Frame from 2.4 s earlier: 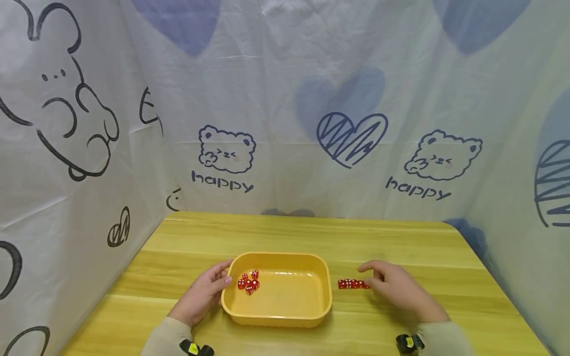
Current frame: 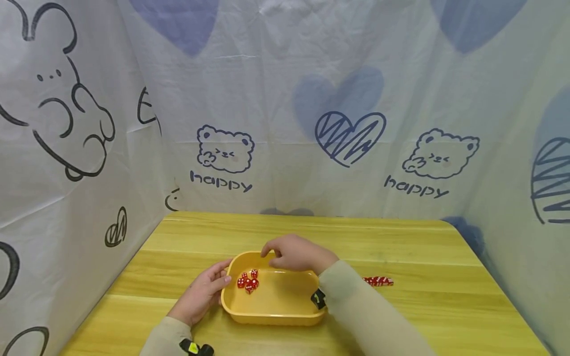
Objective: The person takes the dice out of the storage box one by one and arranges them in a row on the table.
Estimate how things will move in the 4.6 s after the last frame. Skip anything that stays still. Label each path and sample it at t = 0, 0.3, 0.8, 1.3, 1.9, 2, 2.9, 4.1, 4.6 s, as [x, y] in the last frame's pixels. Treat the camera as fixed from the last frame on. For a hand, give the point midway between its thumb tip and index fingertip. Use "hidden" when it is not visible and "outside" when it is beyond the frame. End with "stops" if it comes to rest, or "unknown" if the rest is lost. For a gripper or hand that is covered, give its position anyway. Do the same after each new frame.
red die with white dots: [255, 284] [255, 284] [255, 284] [256, 288] [257, 287] [257, 286] [263, 267] [314, 252] [342, 256]
right hand: [265, 256] [259, 264] [257, 277] [257, 285] [258, 283] [258, 281] [262, 264] [309, 249] [336, 250]

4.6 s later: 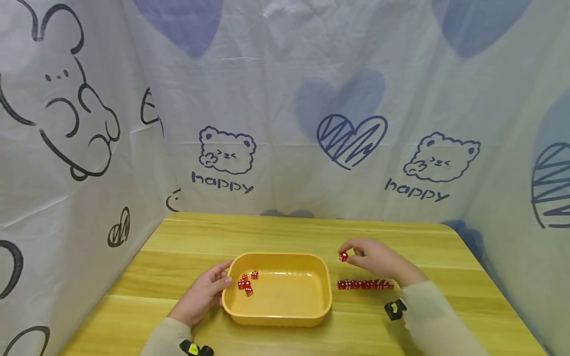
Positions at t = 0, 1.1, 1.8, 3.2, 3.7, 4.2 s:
red die with white dots: [343, 257] [394, 273] [397, 284] hidden hidden hidden
right hand: [337, 252] [384, 267] [387, 278] [373, 269] [352, 264] [326, 260]

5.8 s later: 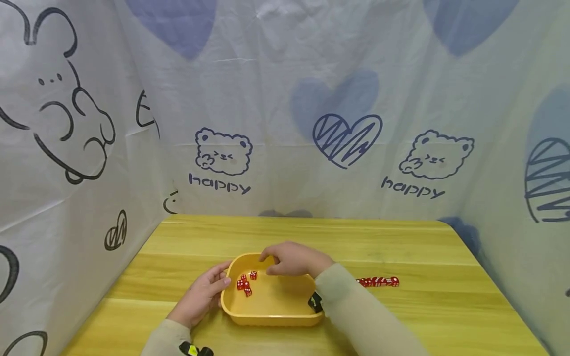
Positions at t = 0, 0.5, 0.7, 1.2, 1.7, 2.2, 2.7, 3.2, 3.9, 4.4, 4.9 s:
red die with white dots: [253, 275] [253, 275] [253, 275] [254, 279] [263, 288] [267, 290] [261, 281] [264, 266] [292, 252] [319, 251] [343, 253]
right hand: [263, 263] [257, 270] [257, 273] [257, 278] [263, 286] [267, 286] [262, 278] [263, 263] [288, 250] [313, 247] [336, 249]

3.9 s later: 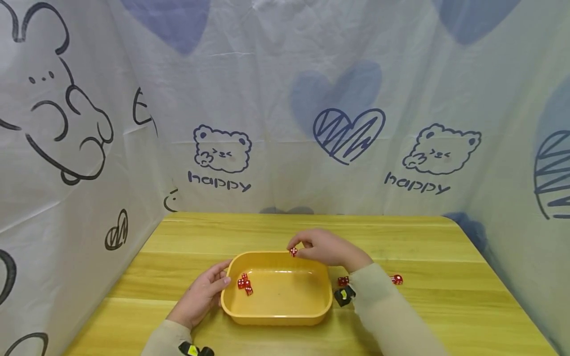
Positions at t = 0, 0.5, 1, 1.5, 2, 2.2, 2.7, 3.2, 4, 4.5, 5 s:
red die with white dots: [293, 251] [320, 250] [345, 252] [379, 259] [405, 268] [406, 273] [405, 278] [405, 279] hidden hidden hidden
right hand: [289, 249] [314, 245] [337, 247] [369, 253] [393, 262] [394, 267] [393, 272] [392, 273] [383, 268] [362, 266] [338, 268]

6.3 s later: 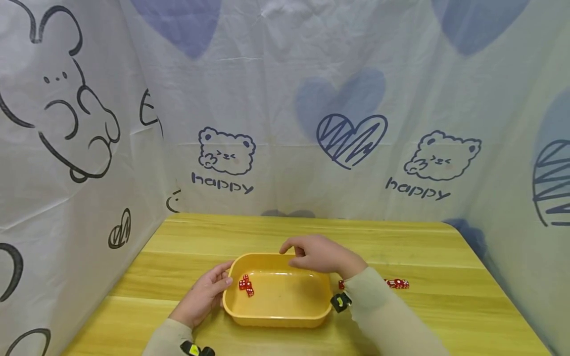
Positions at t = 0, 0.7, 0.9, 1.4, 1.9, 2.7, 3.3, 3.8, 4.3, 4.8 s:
red die with white dots: [250, 293] [250, 293] [250, 293] [251, 293] [255, 297] [253, 288] [264, 272] [273, 264] [289, 255] [315, 253]
right hand: [283, 255] [259, 267] [256, 271] [251, 286] [255, 292] [253, 283] [262, 269] [271, 260] [286, 253] [309, 251]

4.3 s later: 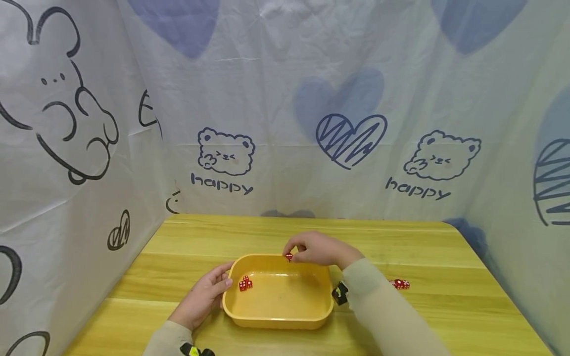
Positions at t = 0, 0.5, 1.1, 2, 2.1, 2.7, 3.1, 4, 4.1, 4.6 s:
red die with white dots: [289, 256] [315, 254] [355, 257] [403, 272] [409, 274] [411, 282] [411, 283] hidden hidden hidden
right hand: [286, 254] [309, 251] [348, 253] [392, 267] [397, 269] [399, 277] [398, 278] [382, 271] [379, 270] [360, 266]

